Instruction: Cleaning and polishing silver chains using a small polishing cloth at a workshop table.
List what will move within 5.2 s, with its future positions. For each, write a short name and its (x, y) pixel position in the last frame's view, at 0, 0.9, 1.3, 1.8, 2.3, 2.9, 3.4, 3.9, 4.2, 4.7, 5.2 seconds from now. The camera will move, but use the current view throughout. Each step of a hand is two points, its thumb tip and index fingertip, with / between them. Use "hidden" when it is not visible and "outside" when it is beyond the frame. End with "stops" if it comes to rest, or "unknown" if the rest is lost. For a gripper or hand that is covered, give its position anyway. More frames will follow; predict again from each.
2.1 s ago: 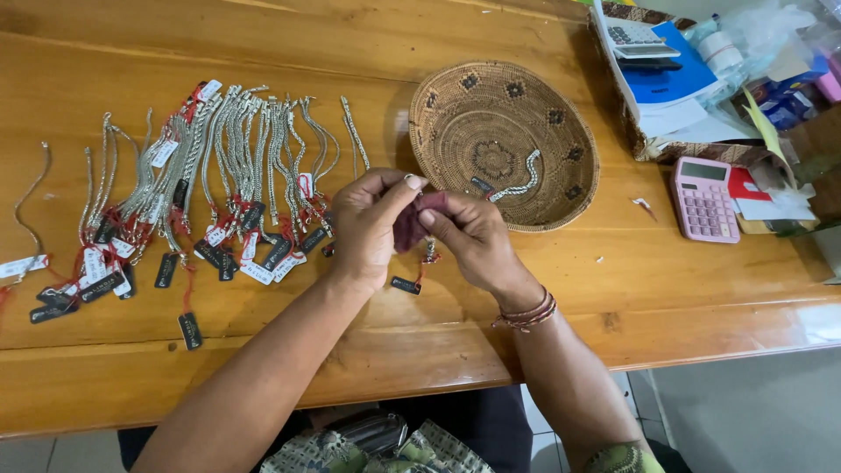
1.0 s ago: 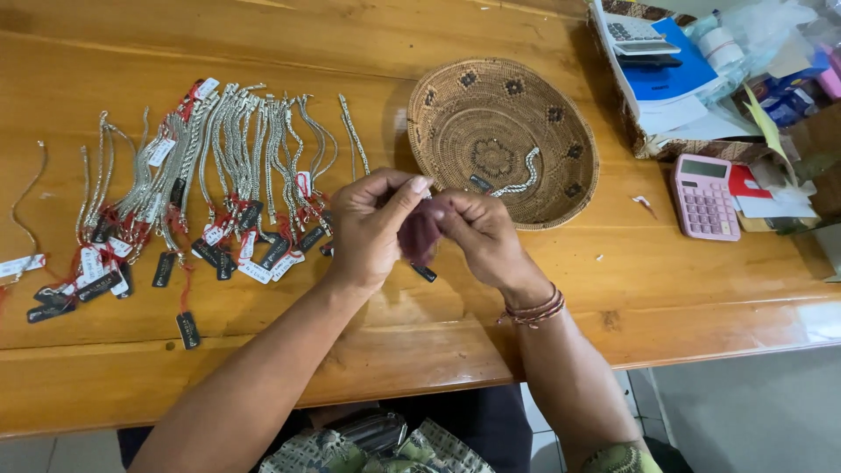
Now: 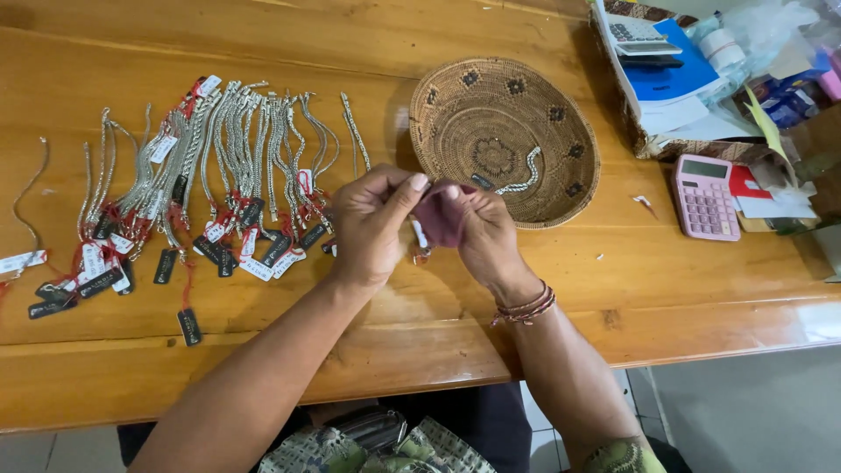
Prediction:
maroon polishing cloth: (439, 214) (444, 219) (432, 235) (417, 246) (415, 222) (415, 233) (425, 234) (404, 241) (410, 241) (404, 250) (409, 249)
thick silver chain bracelet with tags: (422, 235) (422, 190) (415, 194) (402, 190) (401, 186) (388, 180) (387, 178) (376, 179) (372, 176) (369, 178) (365, 177)
left hand: (423, 175)/(429, 184) (405, 166)/(412, 174) (393, 161)/(400, 164) (373, 146)/(380, 152) (375, 147)/(384, 155) (349, 132)/(359, 141) (342, 129)/(352, 136) (321, 120)/(331, 127) (322, 120)/(332, 127) (307, 115)/(318, 120) (300, 114)/(308, 118)
right hand: (446, 195)/(428, 212) (444, 208)/(426, 235) (438, 216)/(420, 230) (430, 236)/(421, 233) (433, 213)/(421, 238) (426, 211)/(399, 239) (433, 216)/(414, 232) (418, 235)/(398, 228) (424, 225)/(404, 241) (413, 251)/(390, 221) (413, 246)/(386, 217)

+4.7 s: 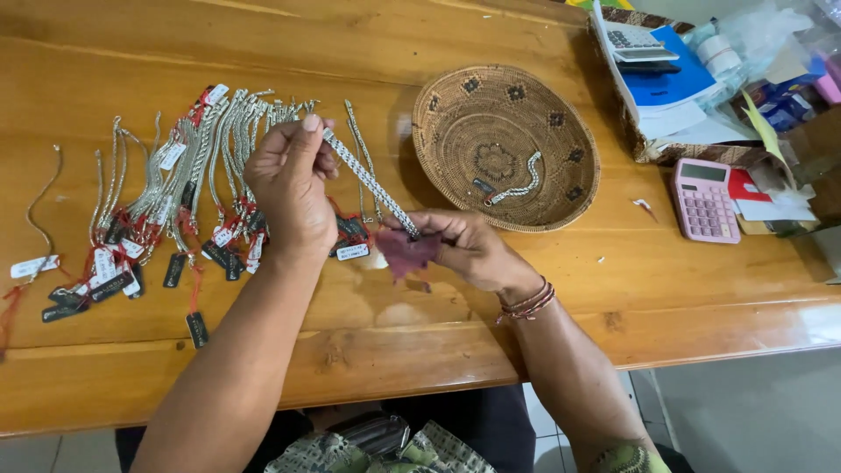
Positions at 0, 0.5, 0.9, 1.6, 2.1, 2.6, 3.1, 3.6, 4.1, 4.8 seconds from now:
maroon polishing cloth: (406, 252) (411, 251) (411, 247) (421, 241) (419, 249) (429, 252) (427, 251) (424, 249) (430, 233) (426, 238)
thick silver chain bracelet with tags: (372, 183) (368, 181) (364, 179) (361, 174) (359, 182) (364, 185) (373, 186) (375, 190) (388, 189) (391, 193)
left hand: (312, 121)/(322, 127) (304, 121)/(312, 124) (301, 120)/(312, 123) (309, 123)/(319, 127) (310, 122)/(320, 128) (317, 125)/(326, 132) (332, 131)/(342, 138) (340, 137)/(349, 143) (359, 143)/(367, 155) (367, 147)/(376, 160)
right hand: (415, 254)/(393, 224) (416, 248)/(388, 220) (422, 250)/(394, 221) (423, 236)/(399, 234) (420, 244)/(403, 250) (422, 252)/(404, 247) (416, 245)/(398, 250) (410, 248)/(400, 247) (425, 231)/(417, 239) (420, 235)/(409, 226)

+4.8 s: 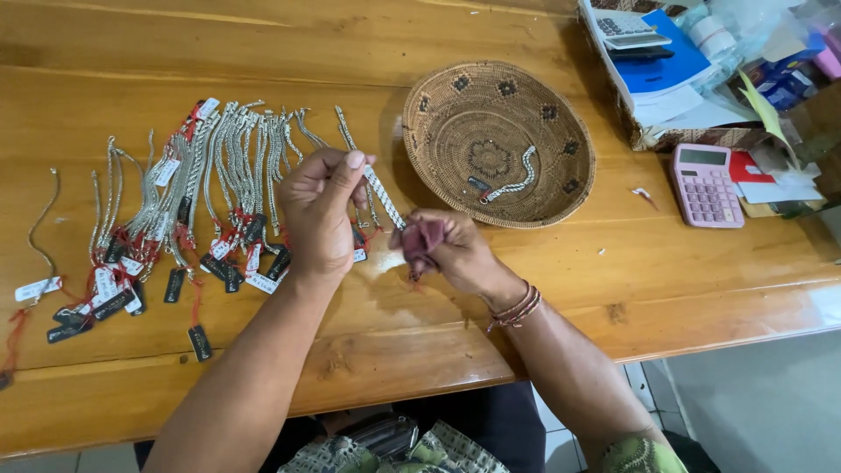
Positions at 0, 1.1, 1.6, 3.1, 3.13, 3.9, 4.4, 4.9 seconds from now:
maroon polishing cloth: (422, 240) (424, 241) (438, 238) (427, 224) (424, 227) (435, 224) (435, 232) (434, 263)
thick silver chain bracelet with tags: (384, 197) (395, 204) (413, 211) (406, 201) (403, 200) (421, 204) (424, 216) (418, 223)
left hand: (355, 153)/(365, 166) (379, 169)/(390, 178) (403, 182)/(411, 194) (396, 178)/(403, 186) (394, 177)/(402, 185) (416, 189)/(414, 209) (421, 193)/(429, 203) (416, 196)/(431, 201)
right hand: (416, 237)/(404, 230) (405, 231)/(403, 244) (417, 223)/(423, 257) (424, 217)/(419, 227) (420, 222)/(415, 231) (422, 220)/(423, 233) (436, 218)/(428, 231) (424, 220)/(419, 243)

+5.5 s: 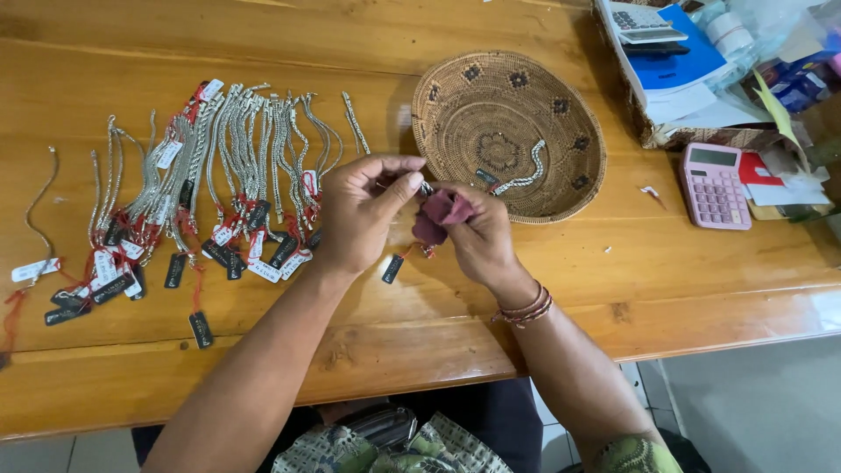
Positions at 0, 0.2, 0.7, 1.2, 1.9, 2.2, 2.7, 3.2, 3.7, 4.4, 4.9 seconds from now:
maroon polishing cloth: (439, 215) (451, 204) (431, 228) (419, 217) (432, 223) (429, 223) (438, 219) (423, 220) (419, 218) (430, 219) (450, 206)
thick silver chain bracelet with tags: (427, 191) (416, 218) (411, 203) (406, 242) (428, 260) (428, 262) (431, 258) (428, 242) (427, 250) (425, 260) (431, 251)
left hand: (418, 174)/(420, 160) (408, 172)/(411, 155) (411, 177)/(413, 158) (425, 191)/(428, 165) (444, 189)/(454, 221) (427, 180)/(436, 171) (437, 184)/(450, 182) (431, 179)/(442, 180) (415, 169)/(427, 184) (420, 171)/(429, 182) (442, 184)/(453, 218)
right hand: (434, 207)/(428, 189) (448, 195)/(447, 190) (445, 210)/(435, 203) (415, 216)/(417, 218) (438, 199)/(431, 212) (433, 197)/(426, 217) (446, 187)/(435, 215) (423, 207)/(416, 218) (420, 221)/(406, 215) (434, 209)/(420, 226) (451, 187)/(436, 212)

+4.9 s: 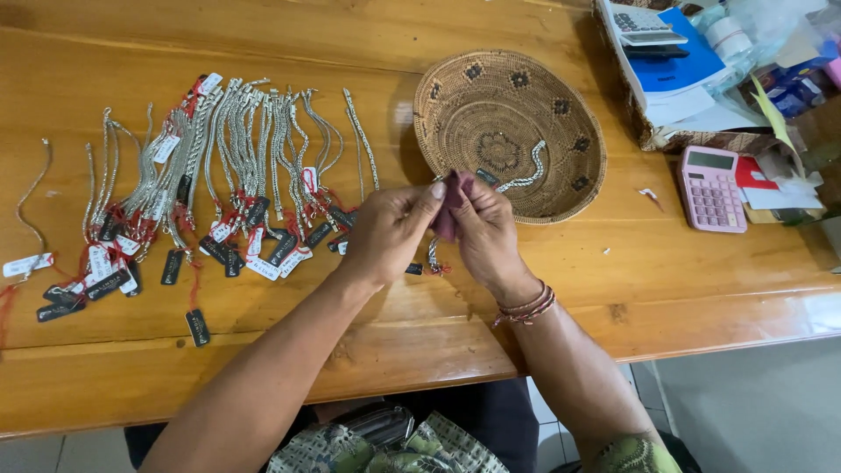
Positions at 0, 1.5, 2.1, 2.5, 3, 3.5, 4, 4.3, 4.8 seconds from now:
maroon polishing cloth: (452, 205) (424, 217) (424, 226) (429, 218) (419, 234) (409, 225) (411, 234) (405, 219) (417, 237)
thick silver chain bracelet with tags: (432, 250) (417, 189) (414, 190) (412, 181) (401, 189) (394, 180) (387, 182) (379, 171) (371, 179)
left hand: (445, 183)/(455, 217) (411, 167)/(426, 171) (409, 165)/(424, 170) (404, 162)/(420, 165) (388, 153)/(405, 157) (380, 148)/(397, 155) (362, 140)/(381, 141) (355, 136)/(374, 141) (330, 123)/(349, 126)
right hand: (453, 186)/(437, 211) (431, 208)/(420, 221) (427, 220)/(424, 235) (432, 206)/(427, 225) (413, 237)/(400, 231) (419, 229)/(422, 244) (410, 234)/(393, 240) (420, 223)/(413, 239) (414, 234)/(392, 238)

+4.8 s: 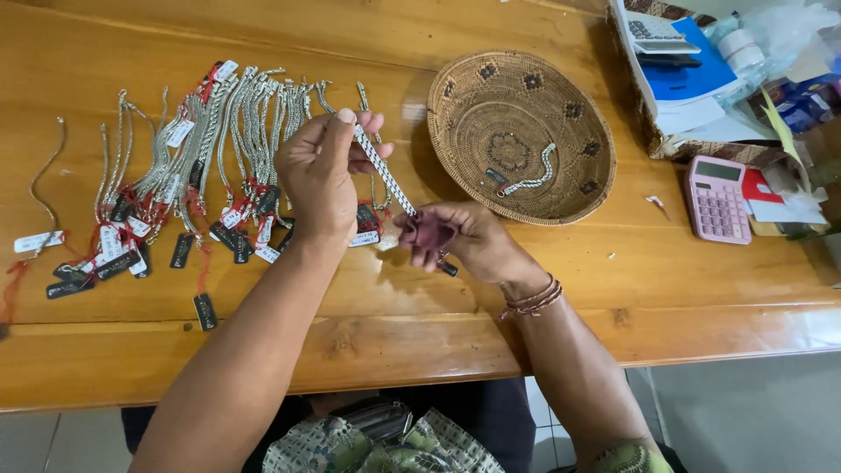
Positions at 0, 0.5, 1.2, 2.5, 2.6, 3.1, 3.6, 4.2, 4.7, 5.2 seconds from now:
maroon polishing cloth: (427, 233) (415, 218) (425, 236) (417, 227) (422, 233) (412, 235) (416, 232) (416, 229) (417, 221) (428, 225)
thick silver chain bracelet with tags: (385, 173) (382, 163) (374, 169) (383, 166) (379, 168) (392, 173) (404, 176) (416, 183) (426, 187) (436, 190)
left hand: (348, 115)/(367, 119) (345, 112)/(363, 115) (327, 102)/(348, 105) (345, 114)/(363, 117) (336, 109)/(355, 112) (357, 119)/(377, 125) (379, 132)/(397, 138) (402, 144)/(416, 150) (414, 151)/(429, 158) (432, 162)/(446, 171)
right hand: (424, 229)/(402, 233) (427, 225)/(421, 234) (421, 239)/(398, 219) (424, 214)/(418, 230) (413, 223)/(403, 226) (423, 216)/(408, 230) (430, 211)/(417, 223) (434, 205)/(423, 220) (431, 198)/(421, 195) (445, 200)/(428, 218)

